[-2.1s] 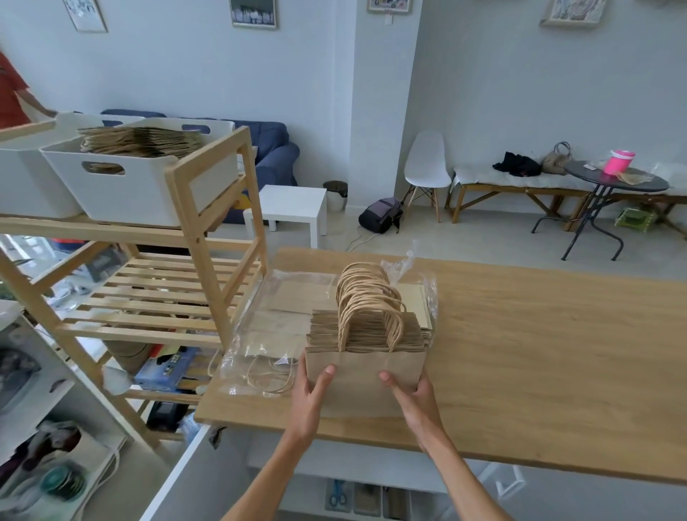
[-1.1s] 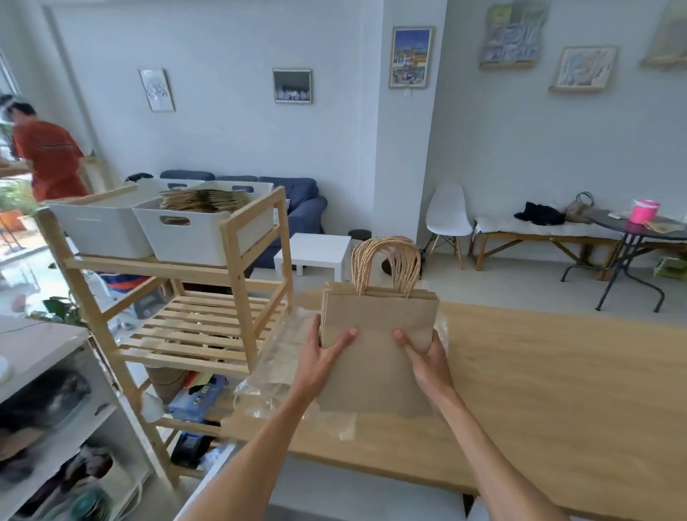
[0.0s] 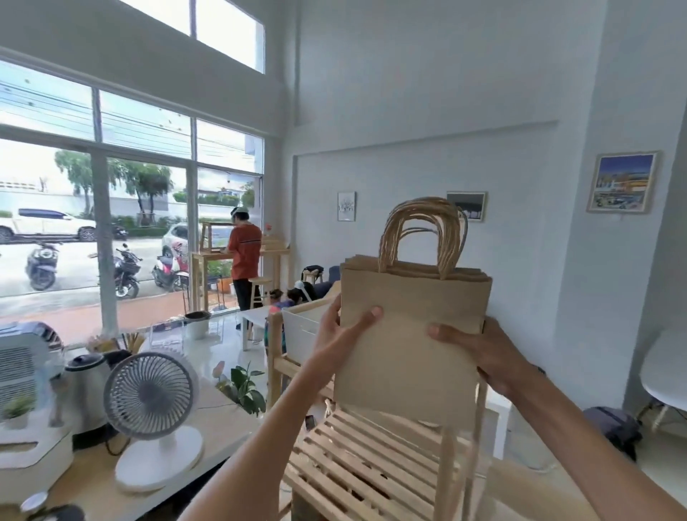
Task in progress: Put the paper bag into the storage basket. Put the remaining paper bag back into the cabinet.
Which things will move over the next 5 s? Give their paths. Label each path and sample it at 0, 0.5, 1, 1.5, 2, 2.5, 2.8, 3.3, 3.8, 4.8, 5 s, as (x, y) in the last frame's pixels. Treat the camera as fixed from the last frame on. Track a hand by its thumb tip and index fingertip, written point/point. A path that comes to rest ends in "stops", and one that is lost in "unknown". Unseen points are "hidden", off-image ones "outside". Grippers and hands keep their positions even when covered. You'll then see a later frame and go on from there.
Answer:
stack of brown paper bags: (411, 335) (360, 243) (341, 289) (340, 309) (339, 324) (337, 321) (331, 319) stops
left hand: (380, 312)/(369, 297) (314, 328)/(316, 313) (327, 329)/(328, 322) (328, 330)/(328, 322) (327, 332)/(328, 323) (327, 330)/(328, 322) (327, 331)/(328, 322) (325, 329)/(327, 322) (372, 328)/(373, 322) outside outside
right hand: (430, 330)/(429, 314) (372, 258)/(379, 258) (357, 292)/(360, 291) (356, 315)/(350, 304) (366, 324)/(355, 313) (369, 326)/(361, 316) (344, 332)/(354, 321) (344, 302)/(354, 295) (411, 322)/(422, 307) outside outside

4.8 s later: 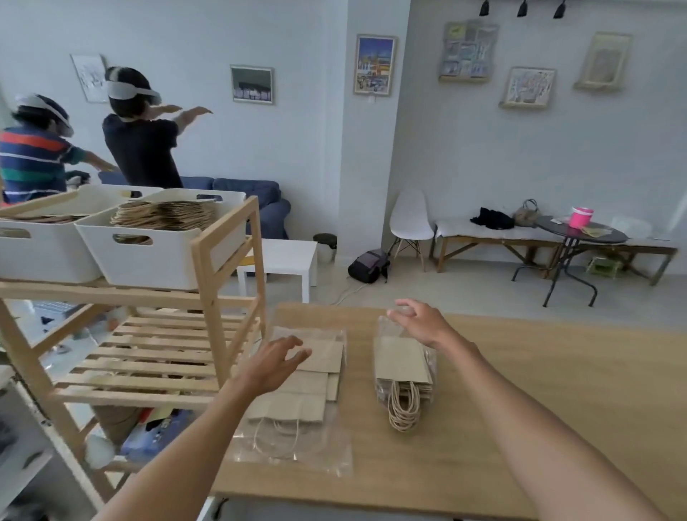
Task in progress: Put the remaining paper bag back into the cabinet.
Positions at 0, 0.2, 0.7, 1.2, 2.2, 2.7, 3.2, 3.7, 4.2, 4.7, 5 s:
wide plastic pack of a few paper bags: (301, 392) (301, 392) (301, 392) (305, 384) (304, 482) outside outside (306, 512) outside stops
narrow plastic pack of small paper bags: (403, 365) (403, 365) (403, 365) (386, 357) (416, 430) outside outside (379, 493) (379, 511) stops
left hand: (309, 349)/(301, 345) (287, 365)/(275, 361) (276, 384)/(246, 371) (293, 380)/(255, 375) (279, 477)/(278, 460) outside outside (288, 504)/(279, 490) outside outside outside
right hand: (387, 312)/(394, 304) (409, 333)/(417, 332) (406, 356)/(424, 371) (385, 364)/(392, 377) (421, 440)/(422, 437) outside outside (384, 489)/(395, 484) (397, 513)/(409, 499) outside outside

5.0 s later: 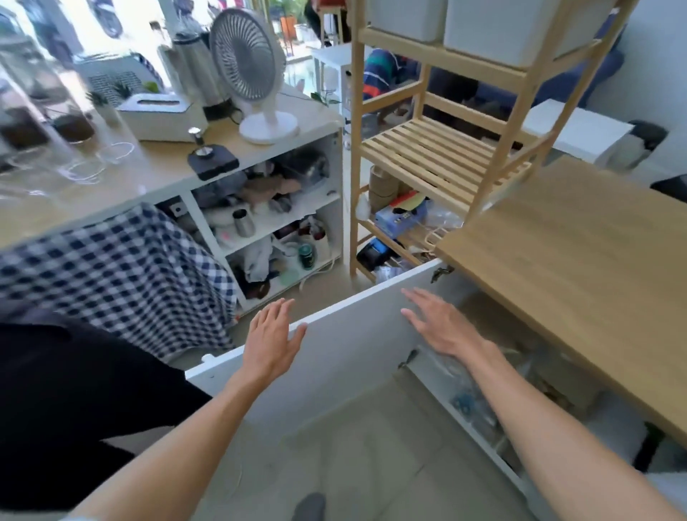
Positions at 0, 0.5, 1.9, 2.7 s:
white cabinet door: (322, 363) (320, 345) (460, 436) (542, 402)
left hand: (304, 323)/(291, 301) (289, 323)/(279, 333) (456, 381)/(482, 346) (514, 373)/(529, 326)
right hand: (403, 309)/(403, 288) (368, 291)/(367, 283) outside/(491, 464) (559, 476)/(590, 419)

